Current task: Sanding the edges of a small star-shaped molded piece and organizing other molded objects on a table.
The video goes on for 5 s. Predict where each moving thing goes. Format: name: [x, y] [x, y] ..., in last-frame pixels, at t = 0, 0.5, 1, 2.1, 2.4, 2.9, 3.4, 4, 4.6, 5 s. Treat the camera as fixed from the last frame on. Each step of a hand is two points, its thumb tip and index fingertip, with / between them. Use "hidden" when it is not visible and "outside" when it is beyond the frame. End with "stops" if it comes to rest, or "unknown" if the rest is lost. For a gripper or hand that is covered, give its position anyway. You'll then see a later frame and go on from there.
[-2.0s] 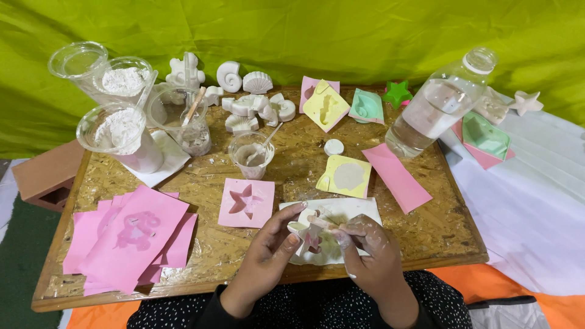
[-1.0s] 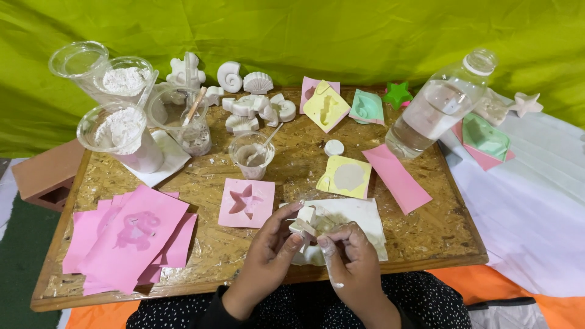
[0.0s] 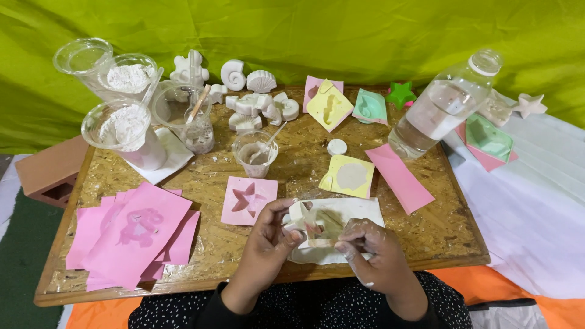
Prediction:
white plaster star: [300, 222] [289, 211] [292, 213] [292, 212] [291, 213] [290, 213] [292, 214] [291, 215] [289, 222] [293, 224]
small flat wooden sanding stick: [323, 243] [308, 231] [302, 234] [303, 226] [305, 222] [313, 217] [313, 218] [358, 202] [351, 196] [320, 236]
left hand: [300, 233]/[293, 203] [283, 223]/[280, 188] [288, 228]/[282, 202] [289, 226]/[282, 201] [290, 225]/[283, 199] [294, 225]/[281, 200] [296, 227]/[285, 201] [287, 222]/[283, 191] [289, 226]/[285, 206] [291, 222]/[293, 206]
right hand: [340, 247]/[343, 243] [323, 244]/[326, 237] [316, 244]/[318, 242] [314, 235]/[316, 235] [316, 233]/[318, 232] [323, 232]/[326, 228] [322, 230]/[326, 227] [367, 212]/[363, 219] [360, 212]/[354, 206] [335, 242]/[330, 232]

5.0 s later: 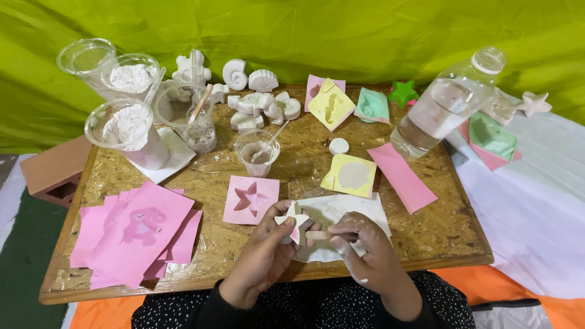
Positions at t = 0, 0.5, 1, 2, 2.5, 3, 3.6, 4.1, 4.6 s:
white plaster star: [293, 223] [295, 225] [295, 221] [297, 224] [297, 225] [303, 231] [306, 245] [306, 235] [306, 234]
small flat wooden sanding stick: [321, 235] [307, 236] [311, 229] [309, 230] [317, 228] [325, 227] [321, 233] [315, 226] [319, 219]
left hand: [292, 221]/[294, 206] [293, 222]/[296, 209] [275, 214]/[289, 199] [263, 216]/[294, 199] [265, 216]/[294, 199] [270, 221]/[305, 207] [276, 221]/[311, 223] [265, 225]/[305, 215] [260, 227]/[303, 216]

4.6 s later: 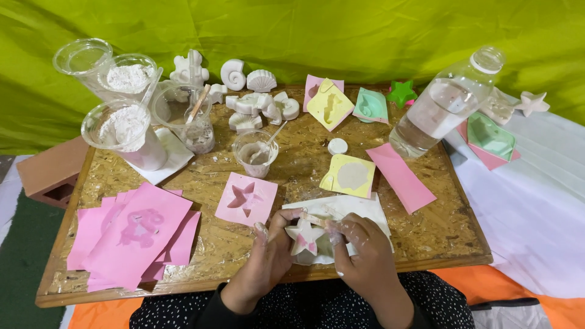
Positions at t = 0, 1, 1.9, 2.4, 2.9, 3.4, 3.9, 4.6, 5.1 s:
small flat wooden sanding stick: [317, 220] [315, 233] [320, 225] [310, 246] [305, 241] [306, 244] [309, 235] [317, 230] [313, 227]
left hand: [258, 228]/[302, 217] [257, 227]/[304, 218] [250, 222]/[300, 204] [245, 220]/[297, 205] [252, 228]/[301, 199] [250, 226]/[304, 201] stops
right hand: [336, 232]/[330, 222] [337, 240]/[337, 236] [345, 235]/[339, 223] [338, 252]/[325, 244] [332, 249]/[328, 237] [333, 247]/[327, 239] [331, 241]/[323, 233] [337, 237]/[330, 234] [338, 235]/[332, 229]

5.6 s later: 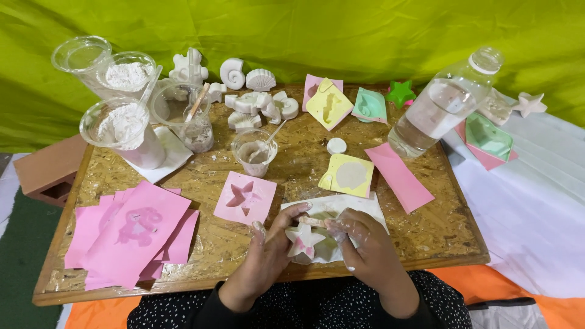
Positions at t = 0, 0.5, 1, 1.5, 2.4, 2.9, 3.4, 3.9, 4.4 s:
white plaster star: [303, 239] [299, 232] [292, 227] [291, 224] [328, 220] [317, 225] [310, 220] [312, 222] [316, 233]
small flat wooden sanding stick: [314, 222] [313, 227] [295, 241] [296, 242] [363, 216] [346, 206] [346, 204] hidden hidden
left hand: [257, 227]/[308, 208] [246, 224]/[301, 197] [236, 221]/[291, 196] [233, 218]/[288, 190] [320, 253]/[321, 239] [310, 234]/[310, 232] [300, 225]/[304, 229] [303, 227]/[305, 224] [302, 237]/[311, 222]
right hand: [341, 234]/[335, 220] [338, 237]/[334, 228] [322, 250]/[316, 243] [324, 248]/[312, 243] [345, 229]/[353, 244] [340, 218]/[332, 224] [351, 217]/[343, 199] [341, 236]/[334, 208] [327, 239]/[323, 213]

